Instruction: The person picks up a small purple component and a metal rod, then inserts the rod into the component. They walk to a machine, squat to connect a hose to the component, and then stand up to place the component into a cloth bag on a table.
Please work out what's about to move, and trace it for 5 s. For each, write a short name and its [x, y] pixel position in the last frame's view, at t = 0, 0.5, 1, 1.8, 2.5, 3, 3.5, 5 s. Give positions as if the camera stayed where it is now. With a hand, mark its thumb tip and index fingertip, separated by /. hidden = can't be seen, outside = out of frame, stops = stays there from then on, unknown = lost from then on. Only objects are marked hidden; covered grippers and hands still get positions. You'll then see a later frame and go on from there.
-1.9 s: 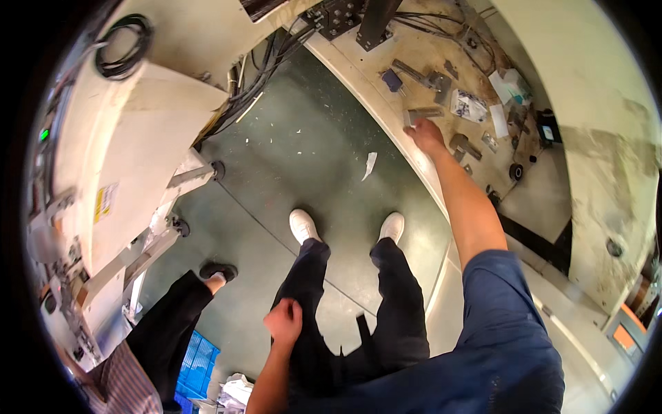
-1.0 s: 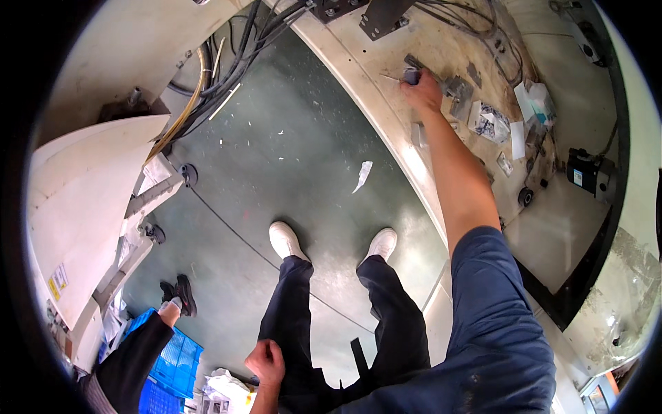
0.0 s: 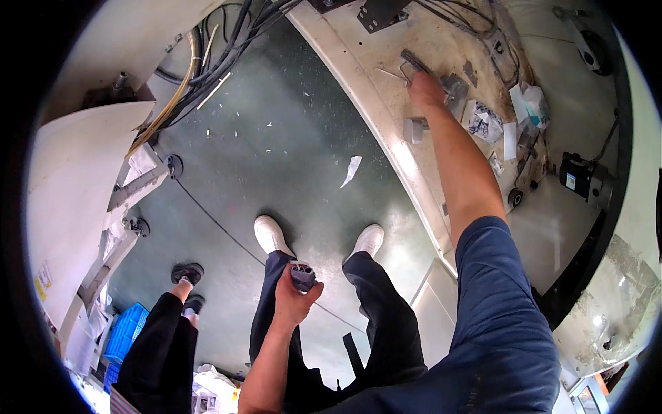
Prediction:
purple hex key holder with keys: [302, 277] [296, 286] [287, 309] hidden hidden hidden hidden outside
long silver hex key: [404, 72] [388, 71] [344, 159] hidden hidden hidden hidden outside
left hand: [322, 284]/[308, 274] [315, 294]/[301, 284] [313, 309]/[297, 296] outside unknown
right hand: [411, 86]/[415, 85] [399, 83]/[402, 82] [358, 171]/[361, 177] outside unknown

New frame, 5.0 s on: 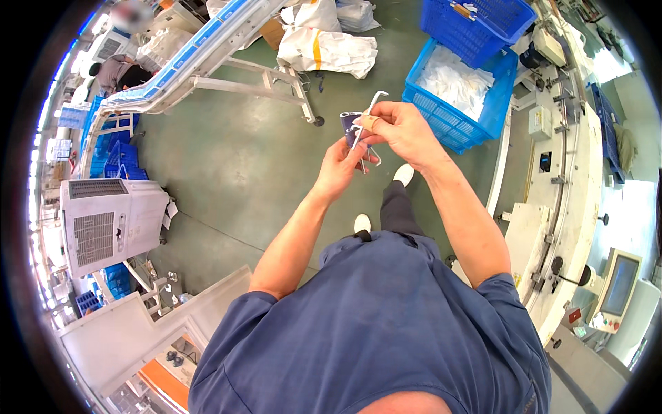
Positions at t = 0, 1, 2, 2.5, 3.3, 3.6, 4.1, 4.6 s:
purple hex key holder with keys: [353, 128] [380, 9] outside outside outside outside outside outside
long silver hex key: [366, 117] outside outside outside outside outside outside outside
small silver hex key: [374, 157] hidden hidden hidden outside outside outside outside
left hand: [365, 144]/[371, 141] [386, 12]/[391, 17] outside outside outside outside outside outside
right hand: [365, 120]/[363, 126] outside outside outside outside outside outside outside

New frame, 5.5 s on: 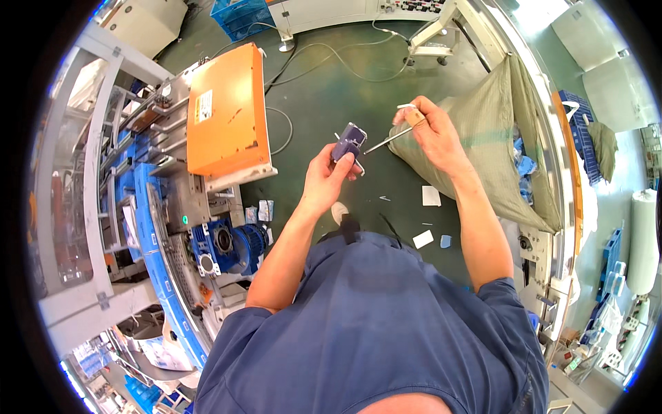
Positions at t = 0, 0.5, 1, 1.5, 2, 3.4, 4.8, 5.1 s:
purple hex key holder with keys: [349, 144] [333, 84] [352, 30] [368, 16] outside outside outside outside
long silver hex key: [394, 136] [352, 70] [368, 15] [378, 5] outside outside outside outside
small silver hex key: [359, 167] hidden hidden hidden hidden hidden outside outside
left hand: [351, 155]/[352, 155] [337, 89]/[337, 92] [355, 30]/[358, 38] [372, 16]/[371, 25] outside/[348, 7] outside outside outside
right hand: [405, 112]/[404, 123] [351, 64]/[354, 75] [372, 14]/[370, 19] [380, 5]/[382, 8] outside outside outside outside

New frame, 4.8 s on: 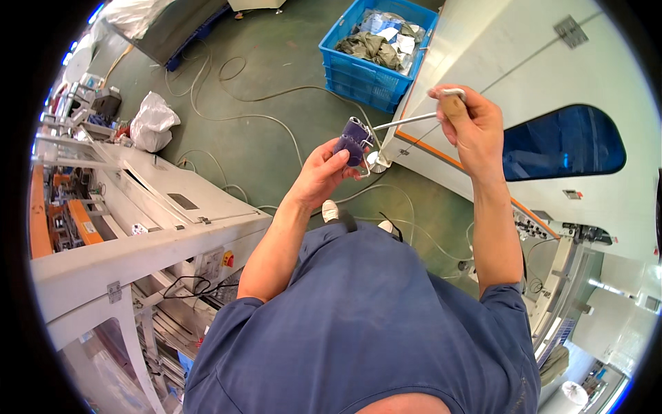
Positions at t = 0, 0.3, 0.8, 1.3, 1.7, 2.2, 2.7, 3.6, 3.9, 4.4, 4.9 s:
purple hex key holder with keys: [354, 142] [373, 153] [396, 159] [391, 151] [386, 149] [384, 148] [388, 151] [392, 150] [387, 148] [372, 141] [378, 148]
long silver hex key: [416, 118] [415, 137] [405, 133] [416, 125] [437, 118] [420, 124] [418, 123] [419, 123] [387, 142] [370, 129] [376, 137]
small silver hex key: [366, 167] [385, 178] [403, 185] [402, 178] [397, 176] [396, 174] [399, 178] [403, 177] [400, 175] [388, 162] [411, 130]
left hand: [346, 151]/[361, 141] [370, 163]/[380, 151] [389, 157]/[403, 160] [385, 157]/[397, 150] [380, 154]/[393, 149] [379, 154]/[391, 149] [383, 154]/[396, 150] [386, 153]/[400, 150] [379, 149]/[394, 146] [362, 139]/[382, 138] [374, 154]/[385, 145]
right hand: [439, 97]/[426, 97] [433, 113]/[420, 115] [417, 131]/[408, 124] [429, 121]/[421, 121] [429, 111]/[420, 108] [432, 109]/[420, 107] [422, 113]/[417, 102] [428, 107]/[422, 101] [404, 140]/[398, 115] [400, 166]/[397, 156] [425, 122]/[418, 117]

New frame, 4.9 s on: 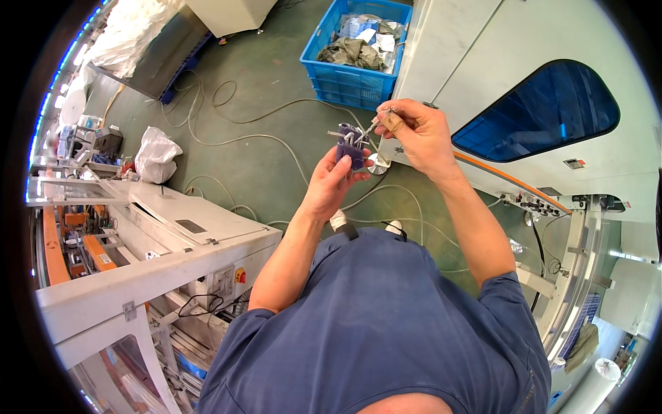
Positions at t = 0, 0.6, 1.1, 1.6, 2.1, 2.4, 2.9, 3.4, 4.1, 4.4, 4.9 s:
purple hex key holder with keys: [351, 149] [362, 153] [367, 158] [376, 151] [323, 149] [283, 142] [267, 88] [269, 47] [219, 25] [202, 24] [218, 5]
long silver hex key: [346, 139] [359, 142] [366, 147] [378, 141] [324, 138] [281, 131] [264, 80] hidden hidden hidden hidden
small silver hex key: [373, 125] [375, 131] [378, 138] [390, 138] [334, 134] [291, 120] [273, 71] [246, 42] [223, 19] [206, 18] outside
left hand: [345, 155]/[358, 145] [358, 157]/[368, 149] [367, 159]/[376, 156] [378, 155]/[383, 154] [324, 151]/[330, 153] [277, 139]/[294, 142] [261, 86]/[277, 90] [273, 48]/[271, 51] [217, 23]/[225, 25] [200, 23]/[208, 24] [218, 4]/[223, 6]
right hand: [385, 114]/[378, 111] [380, 122]/[376, 112] [386, 144]/[382, 125] [394, 122]/[381, 122] [341, 120]/[326, 127] [291, 92]/[274, 108] [271, 42]/[249, 62] [257, 20]/[250, 41] [226, 9]/[224, 16] [206, 13]/[208, 15] outside

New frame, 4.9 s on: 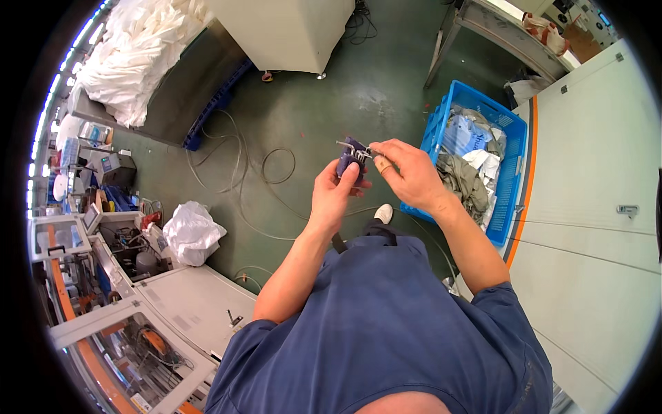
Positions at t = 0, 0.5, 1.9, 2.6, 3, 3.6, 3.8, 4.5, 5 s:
purple hex key holder with keys: [351, 161] [397, 128] [424, 311] [452, 293] [455, 289] [446, 303] [438, 302] [414, 311] [409, 292]
translucent air hose: [419, 223] [419, 223] [419, 223] [453, 280] [448, 275] [444, 301] [432, 298] [377, 299] [364, 304]
left hand: [355, 165]/[360, 165] [400, 131]/[404, 137] [440, 310]/[426, 310] [459, 296]/[455, 294] [458, 292]/[455, 289] [442, 308]/[441, 303] [434, 305]/[435, 299] [412, 313]/[411, 309] [414, 298]/[413, 294]
right hand: [380, 163]/[376, 148] [412, 118]/[413, 102] [419, 353]/[418, 347] [456, 304]/[456, 301] [467, 300]/[461, 291] [460, 324]/[454, 314] [447, 312]/[436, 309] [403, 321]/[398, 323] [407, 306]/[406, 308]

